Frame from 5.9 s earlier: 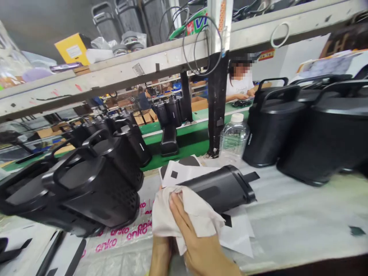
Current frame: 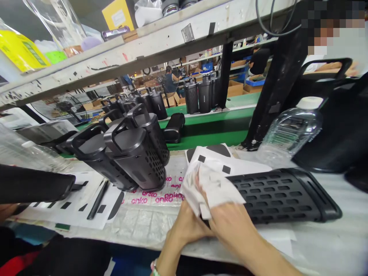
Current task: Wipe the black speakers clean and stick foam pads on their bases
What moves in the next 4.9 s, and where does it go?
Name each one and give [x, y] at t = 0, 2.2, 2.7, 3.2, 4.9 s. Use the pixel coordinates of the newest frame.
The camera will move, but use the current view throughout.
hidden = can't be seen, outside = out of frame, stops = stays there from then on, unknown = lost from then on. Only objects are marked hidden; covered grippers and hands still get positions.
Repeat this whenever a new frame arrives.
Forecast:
black speaker with handle: hidden [269, 208] [269, 208] [265, 196] hidden
white wiping cloth: [210, 192] hidden hidden hidden [311, 182]

